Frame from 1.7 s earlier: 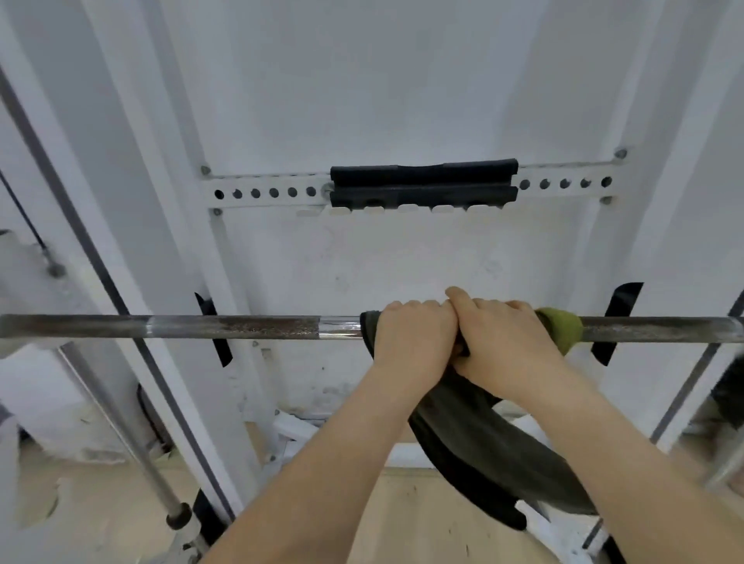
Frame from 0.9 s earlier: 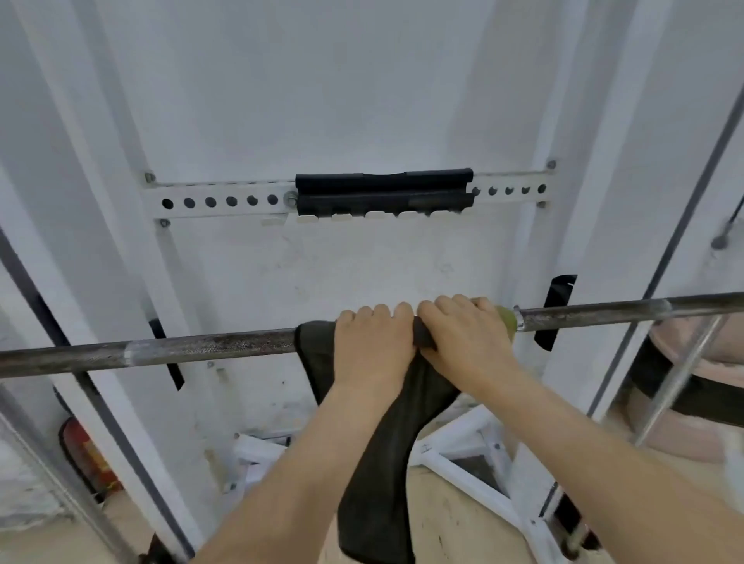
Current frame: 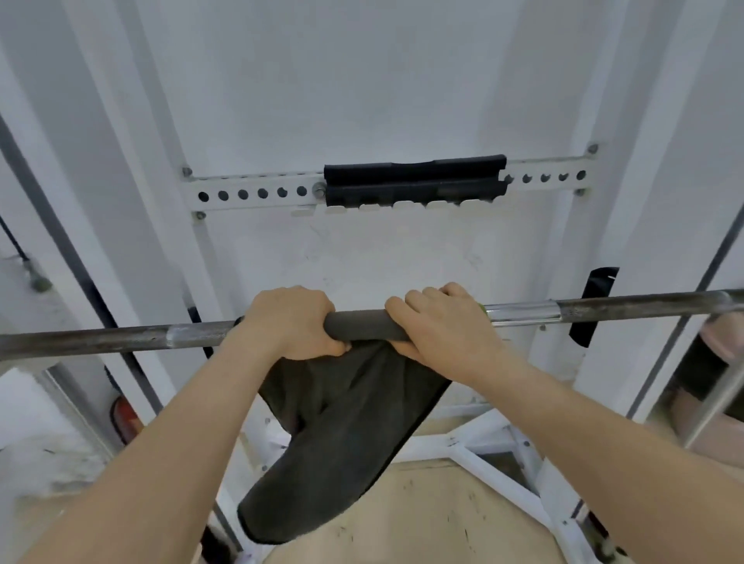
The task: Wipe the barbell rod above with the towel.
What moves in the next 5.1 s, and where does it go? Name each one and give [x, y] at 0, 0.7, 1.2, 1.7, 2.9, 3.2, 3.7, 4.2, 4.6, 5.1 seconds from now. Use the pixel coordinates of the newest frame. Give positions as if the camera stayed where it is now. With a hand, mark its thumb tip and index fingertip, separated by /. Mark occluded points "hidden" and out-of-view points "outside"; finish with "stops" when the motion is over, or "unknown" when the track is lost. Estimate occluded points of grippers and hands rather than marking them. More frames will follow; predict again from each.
gray and green towel: [343, 409] [497, 385] [493, 374] [240, 406] [290, 404] [290, 409] [125, 415] [74, 386] [173, 416] [77, 414]
left hand: [352, 342]/[325, 337] [506, 334]/[492, 315] [392, 303]/[394, 299] [164, 367]/[189, 335] [350, 337]/[325, 328] [339, 351]/[334, 345] [115, 362]/[117, 348] [178, 341]/[179, 330] [126, 351]/[122, 301] [8, 441]/outside
right hand: [393, 333]/[405, 313] [541, 279]/[535, 284] [437, 323]/[460, 347] [191, 339]/[202, 323] [384, 296]/[396, 316] [387, 295]/[405, 324] [287, 292]/[312, 316] [165, 313]/[161, 285] [122, 346]/[145, 287] [5, 371]/[38, 351]

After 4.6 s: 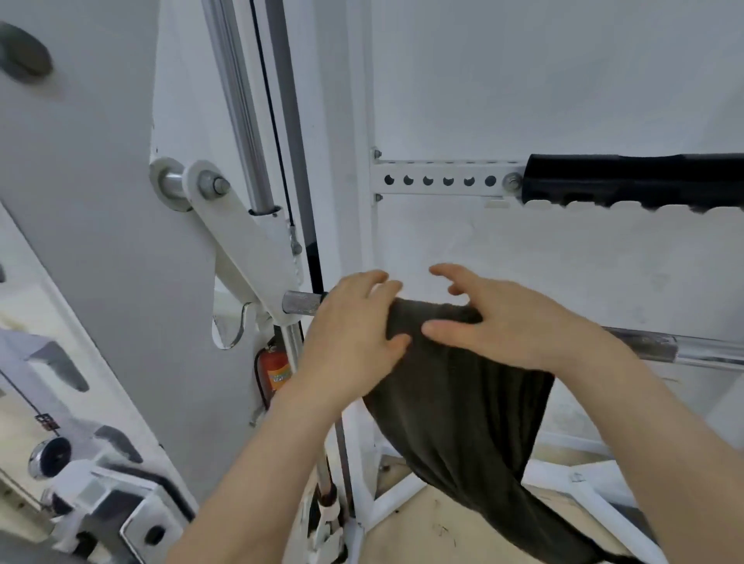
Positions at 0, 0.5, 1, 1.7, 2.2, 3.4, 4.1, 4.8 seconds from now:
gray and green towel: [459, 407] [349, 378] [498, 426] outside outside outside outside outside
left hand: [409, 330]/[401, 279] [305, 391]/[295, 331] [466, 367]/[457, 309] outside outside outside outside outside
right hand: [423, 326]/[426, 268] [290, 324]/[313, 312] [458, 341]/[497, 321] outside outside outside outside outside

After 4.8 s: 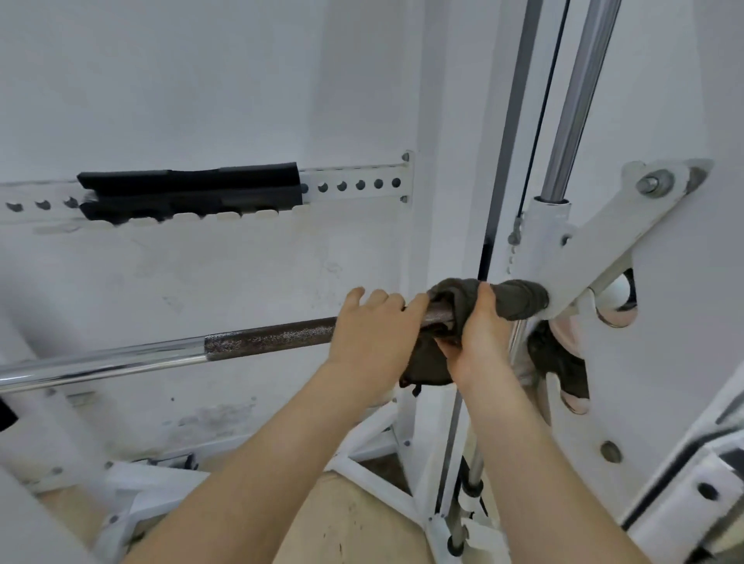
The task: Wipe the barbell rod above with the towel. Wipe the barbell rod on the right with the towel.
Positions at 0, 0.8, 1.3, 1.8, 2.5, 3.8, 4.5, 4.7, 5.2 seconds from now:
gray and green towel: [459, 316] [238, 372] [173, 370] [282, 406] [399, 428] [597, 370] outside outside outside
left hand: [406, 328]/[422, 289] [127, 405]/[160, 342] [126, 404]/[135, 340] [250, 423]/[274, 373] [390, 368]/[372, 303] [563, 316]/[603, 318] outside outside outside/[738, 139]
right hand: [480, 281]/[460, 290] [318, 328]/[303, 329] [192, 336]/[164, 352] [314, 280]/[311, 323] [437, 375]/[434, 400] [604, 421]/[631, 347] outside outside outside

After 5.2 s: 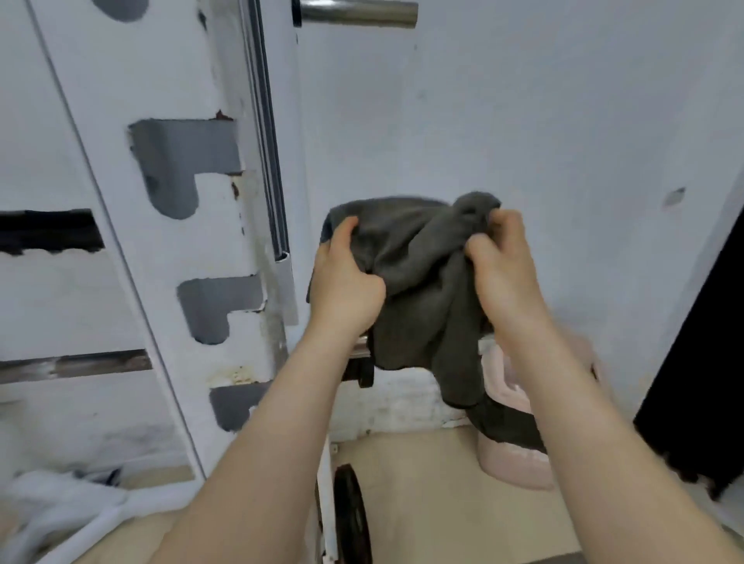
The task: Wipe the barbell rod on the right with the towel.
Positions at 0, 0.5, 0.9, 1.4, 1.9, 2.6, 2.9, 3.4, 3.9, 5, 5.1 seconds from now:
gray and green towel: [418, 285] [404, 333] [405, 386] [419, 382] [439, 389] [553, 372] [431, 389] [449, 388] [390, 356] [403, 377] [389, 374]
left hand: [369, 276]/[355, 214] [359, 356]/[330, 303] [356, 382]/[336, 322] [367, 353]/[358, 303] [354, 362]/[352, 306] [419, 367]/[435, 322] [391, 362]/[398, 312] [358, 374]/[363, 321] [379, 367]/[385, 332] [376, 387]/[382, 391] [367, 377]/[377, 378]
right hand: [467, 234]/[469, 222] [360, 350]/[358, 317] [369, 364]/[374, 338] [400, 349]/[398, 323] [380, 359]/[374, 344] [559, 342]/[554, 329] [470, 334]/[460, 318] [500, 322]/[504, 316] [386, 323]/[379, 315] [370, 292]/[360, 303] [363, 265]/[352, 272]

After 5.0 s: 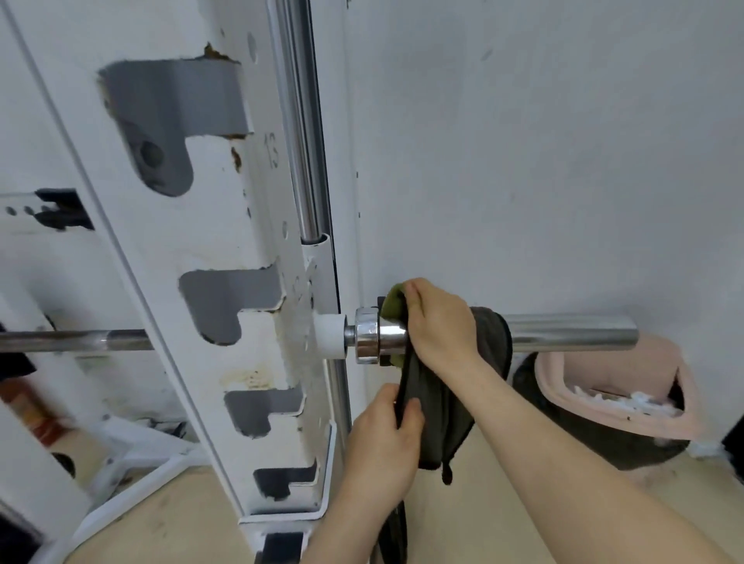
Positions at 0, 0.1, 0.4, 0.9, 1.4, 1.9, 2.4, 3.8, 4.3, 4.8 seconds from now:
gray and green towel: [448, 384] [431, 380] [398, 373] [433, 346] [466, 371] [481, 382] [454, 383] [592, 398] [456, 357] [412, 366]
left hand: [415, 393]/[423, 399] [405, 382]/[417, 384] [402, 436]/[402, 380] [404, 409]/[361, 339] [396, 403]/[361, 329] [400, 348]/[376, 285] [402, 370]/[387, 307] [441, 377]/[447, 307] [442, 370]/[446, 306] [398, 343]/[387, 298]
right hand: [415, 283]/[404, 294] [408, 253]/[395, 260] [342, 297]/[358, 319] [352, 345]/[359, 317] [399, 293]/[405, 313] [447, 287]/[453, 319] [426, 302]/[428, 312] [585, 290]/[584, 329] [518, 346]/[501, 338] [433, 341]/[408, 322]

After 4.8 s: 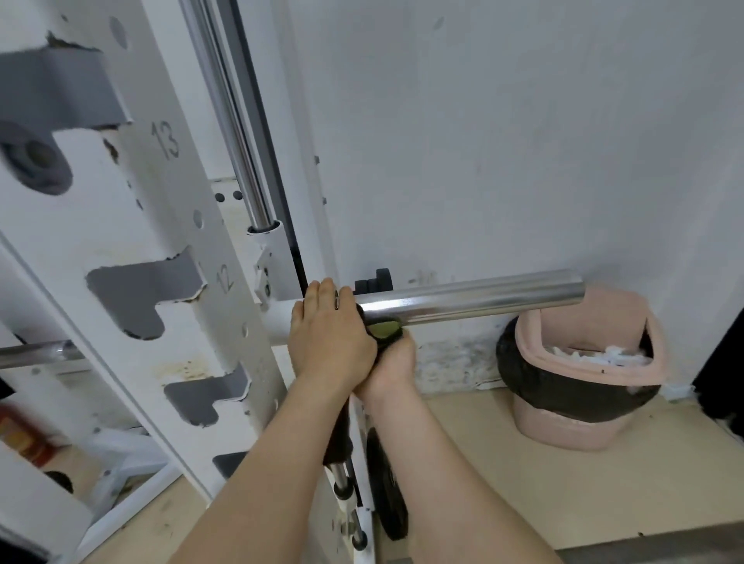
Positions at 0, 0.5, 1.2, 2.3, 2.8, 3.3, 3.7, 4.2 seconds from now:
gray and green towel: [374, 343] [396, 344] [392, 353] [529, 347] [460, 385] [377, 430] [377, 359] [416, 408]
left hand: [356, 322]/[344, 280] [352, 352]/[346, 289] [363, 344]/[342, 290] [383, 343]/[383, 289] [378, 335]/[384, 280] [366, 313]/[345, 286] [368, 357]/[319, 301] [364, 381]/[334, 311]
right hand: [393, 317]/[367, 301] [408, 323]/[403, 325] [344, 284]/[359, 306] [589, 263]/[568, 274] unknown

